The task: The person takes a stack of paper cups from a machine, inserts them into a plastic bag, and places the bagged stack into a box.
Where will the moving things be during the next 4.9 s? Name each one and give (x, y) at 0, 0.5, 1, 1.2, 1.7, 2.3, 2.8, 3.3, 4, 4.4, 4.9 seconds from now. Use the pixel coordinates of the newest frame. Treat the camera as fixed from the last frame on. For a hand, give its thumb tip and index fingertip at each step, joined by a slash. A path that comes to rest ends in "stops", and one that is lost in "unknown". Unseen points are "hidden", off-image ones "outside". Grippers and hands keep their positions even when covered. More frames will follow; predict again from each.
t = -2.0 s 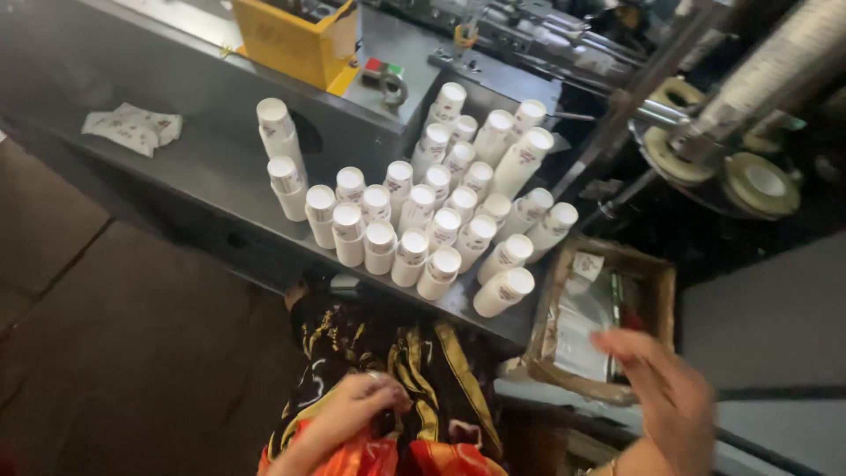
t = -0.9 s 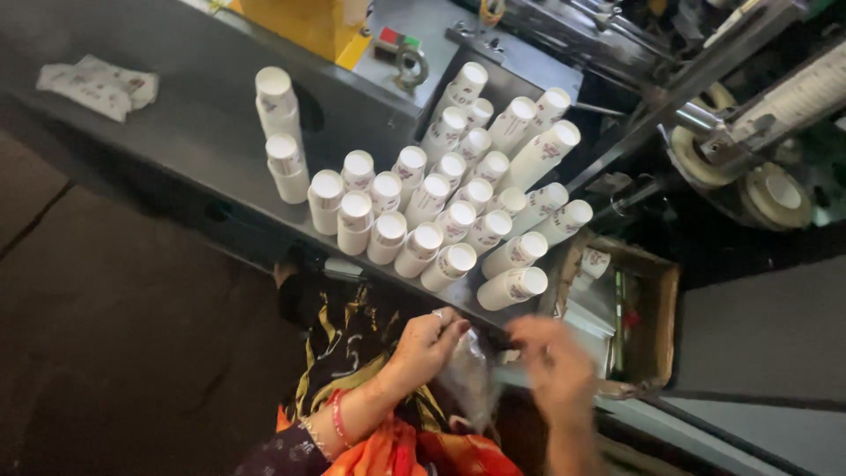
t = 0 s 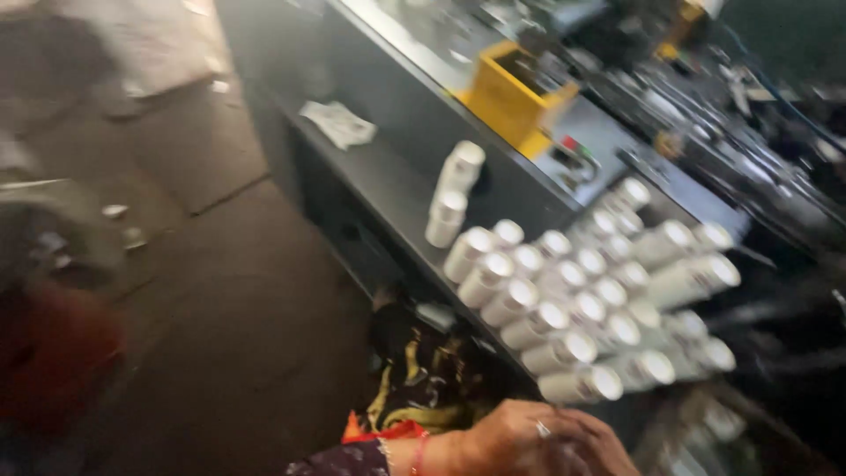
short stack of white paper cups: (582, 386) (570, 379) (557, 372) (551, 369) (545, 362) (538, 368) (538, 360) (549, 357) (537, 367) (551, 350) (551, 350)
short stack of white paper cups: (558, 352) (558, 352) (558, 352) (558, 352) (558, 352) (558, 352) (558, 352) (598, 359) (569, 397) (575, 391) (567, 380)
clear plastic bag: hidden hidden (514, 428) (480, 416) (482, 419) (488, 417) (493, 420) (481, 413) (482, 436) (497, 430) (507, 441)
left hand: (550, 435)/(566, 421) (534, 373)/(530, 369) (529, 398)/(525, 396) (490, 383)/(492, 384) (490, 388)/(494, 388) (501, 385)/(506, 385) (510, 390)/(514, 387) (489, 374)/(493, 370) (500, 401)/(498, 393) (528, 406)/(518, 398) (514, 430)/(522, 419)

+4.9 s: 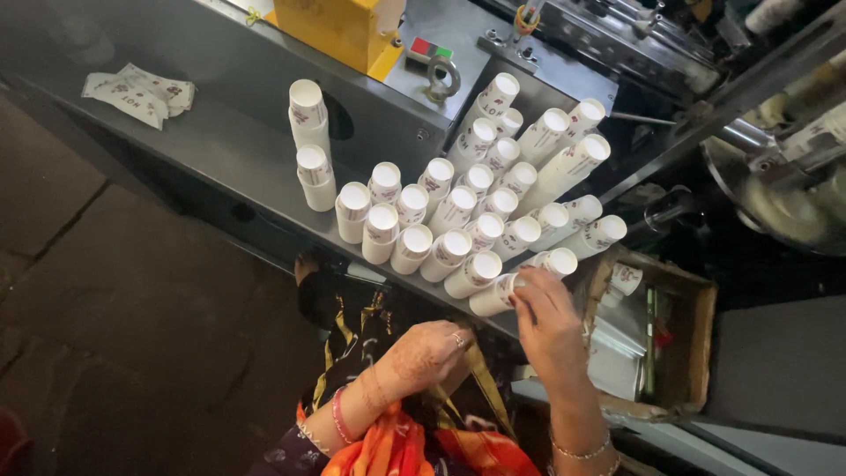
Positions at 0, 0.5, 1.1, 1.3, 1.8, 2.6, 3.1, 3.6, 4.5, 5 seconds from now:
short stack of white paper cups: (472, 274) (472, 274) (472, 274) (472, 274) (472, 274) (472, 274) (472, 274) (472, 274) (487, 258) (518, 227)
short stack of white paper cups: (553, 263) (553, 263) (553, 263) (553, 263) (553, 263) (553, 263) (553, 263) (532, 261) (562, 258) (562, 258)
short stack of white paper cups: (496, 295) (509, 294) (509, 294) (509, 294) (509, 294) (499, 421) (584, 444) hidden hidden hidden
clear plastic bag: (456, 370) (462, 384) (478, 391) (488, 396) (532, 333) (499, 400) (581, 434) hidden hidden hidden
left hand: (461, 358)/(465, 345) (469, 339)/(477, 330) (470, 353)/(480, 344) (486, 376)/(478, 379) (496, 315)/(503, 313) (505, 326)/(510, 318) (533, 419)/(535, 403) outside (471, 300)/(465, 301) unknown
right hand: (512, 301)/(519, 292) (497, 360)/(496, 351) (505, 369)/(500, 365) (507, 373)/(505, 377) (550, 304)/(547, 305) (522, 361)/(515, 352) (572, 446)/(580, 427) (540, 267)/(552, 255) (649, 244)/(656, 213) outside

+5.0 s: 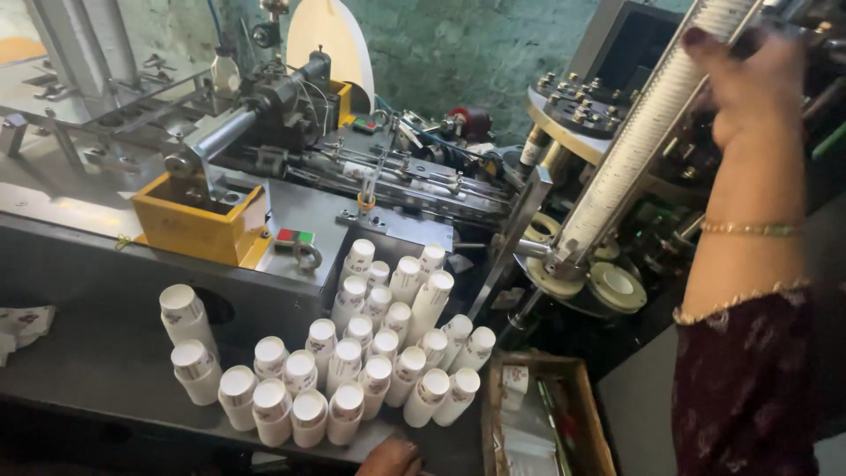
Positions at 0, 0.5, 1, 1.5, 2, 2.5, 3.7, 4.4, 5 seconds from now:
long stack of white paper cups: (720, 20) (740, 60) (377, 440) (418, 405) (423, 383) (422, 385) (419, 385) (453, 396) (390, 387)
short stack of white paper cups: (345, 414) (345, 414) (345, 414) (345, 414) (345, 414) (345, 414) (345, 414) (388, 381) hidden
right hand: (700, 42)/(719, 29) (721, 207)/(739, 178) (452, 470)/(446, 434) (416, 423)/(415, 373) (407, 412)/(405, 369) (413, 411)/(412, 372) (410, 412)/(412, 369) (440, 423)/(443, 380) (376, 414)/(373, 373)

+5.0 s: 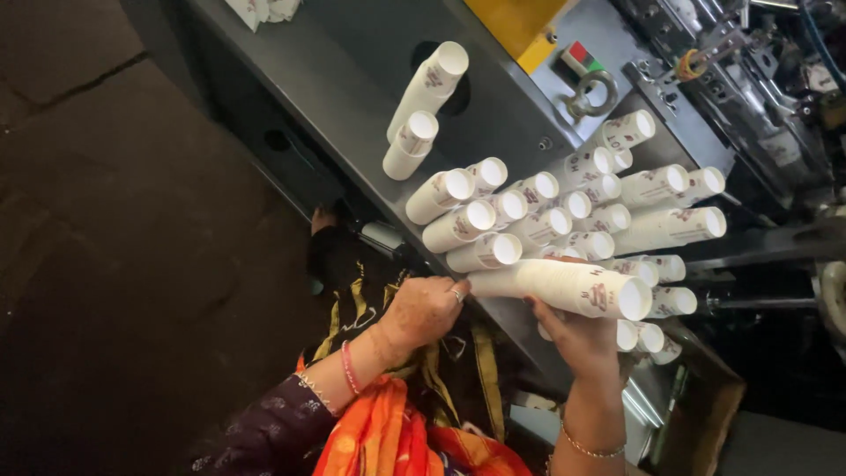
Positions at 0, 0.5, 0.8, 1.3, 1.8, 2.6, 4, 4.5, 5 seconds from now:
long stack of white paper cups: (559, 287) (564, 290) (562, 292) (574, 343) (537, 311) (670, 304) hidden hidden hidden
white printed paper cup: (666, 350) (666, 350) (666, 350) (666, 350) (666, 350) hidden (650, 348) (714, 354) hidden
left hand: (455, 292)/(456, 287) (477, 305)/(504, 291) (482, 306)/(506, 292) (459, 312)/(482, 294) (472, 326)/(497, 306) (498, 343)/(523, 332) (496, 378)/(519, 370) (489, 372)/(508, 364) (479, 365)/(499, 356)
right hand: (531, 301)/(554, 264) (537, 304)/(560, 267) (535, 304)/(553, 268) (531, 339)/(551, 316) (510, 325)/(529, 306) (635, 306)/(670, 288) (643, 357)/(659, 334) (699, 362)/(729, 364) (684, 338)/(689, 329)

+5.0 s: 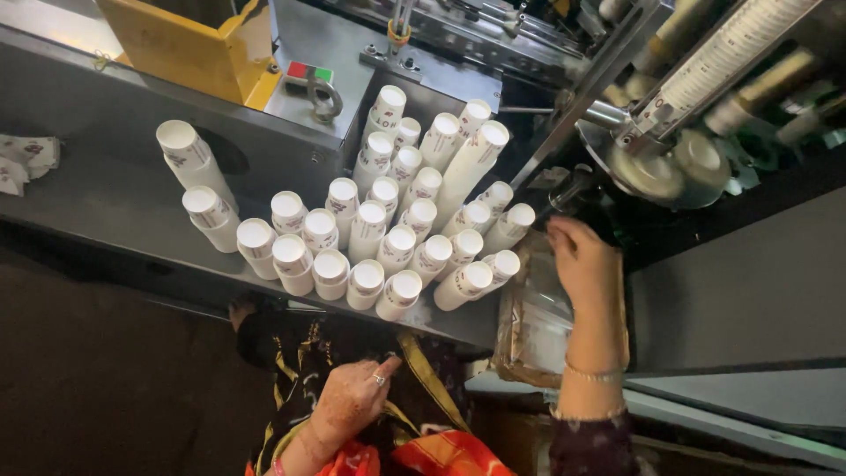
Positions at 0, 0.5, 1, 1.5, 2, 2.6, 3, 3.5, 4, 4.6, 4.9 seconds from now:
short stack of white paper cups: (463, 286) (463, 286) (463, 286) (421, 315) (422, 317) (422, 317) (429, 321) (439, 448) (479, 429) hidden hidden
short stack of white paper cups: (497, 271) (497, 271) (497, 271) (497, 271) (497, 271) (497, 271) (497, 271) (497, 271) (497, 271) (465, 297) (418, 329)
clear plastic bag: hidden (544, 278) (432, 395) (414, 396) (426, 418) (386, 395) (426, 326) (430, 425) (480, 423) hidden hidden
left hand: (387, 378)/(397, 361) (401, 377)/(410, 362) (434, 367)/(439, 356) (406, 396)/(407, 394) (405, 384)/(416, 360) (432, 427)/(431, 422) (399, 331)/(397, 324) (414, 346)/(417, 338) (443, 406)/(443, 394) (406, 297)/(406, 288) (401, 311)/(405, 303)
right hand: (541, 243)/(540, 233) (558, 286)/(557, 271) (482, 364)/(472, 360) (438, 322)/(450, 309) (434, 407)/(436, 396) (433, 351)/(436, 353) (445, 314)/(446, 302) (431, 386)/(423, 375) (500, 445)/(510, 426) (477, 294)/(487, 281) (448, 330)/(453, 312)

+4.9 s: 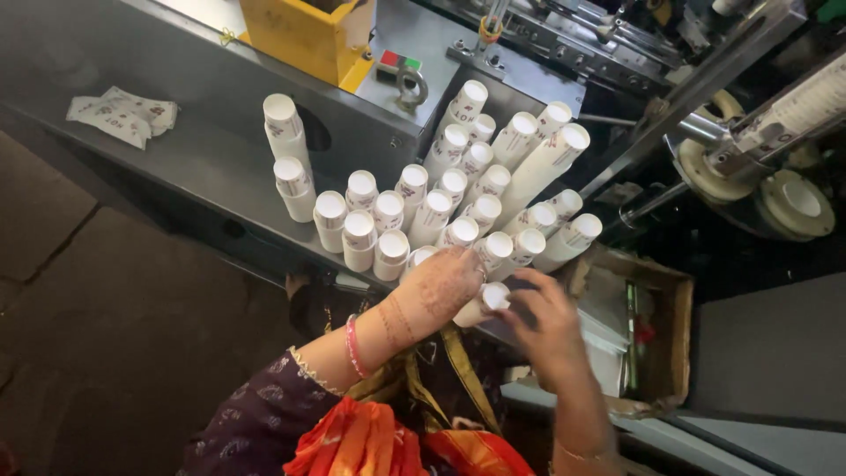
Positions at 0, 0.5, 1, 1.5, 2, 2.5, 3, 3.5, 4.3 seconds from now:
short stack of white paper cups: (481, 304) (487, 304) (487, 304) (487, 304) (487, 304) (481, 322) (493, 432) (540, 416) hidden
clear plastic bag: hidden (588, 327) (548, 383) (508, 412) (487, 364) (479, 324) (490, 408) (536, 407) hidden
left hand: (463, 288)/(468, 282) (464, 330)/(471, 312) (523, 349)/(512, 331) (493, 364)/(500, 353) (495, 397)/(489, 379) (453, 323)/(455, 316) (485, 335)/(488, 331) (518, 407)/(515, 381) (483, 343)/(484, 343)
right hand: (507, 314)/(516, 296) (595, 312)/(603, 307) (575, 379)/(572, 378) (534, 380)/(528, 377) (492, 344)/(494, 348) (493, 303)/(490, 296) (498, 368)/(494, 361) (549, 438)/(561, 422) (618, 296)/(619, 288)

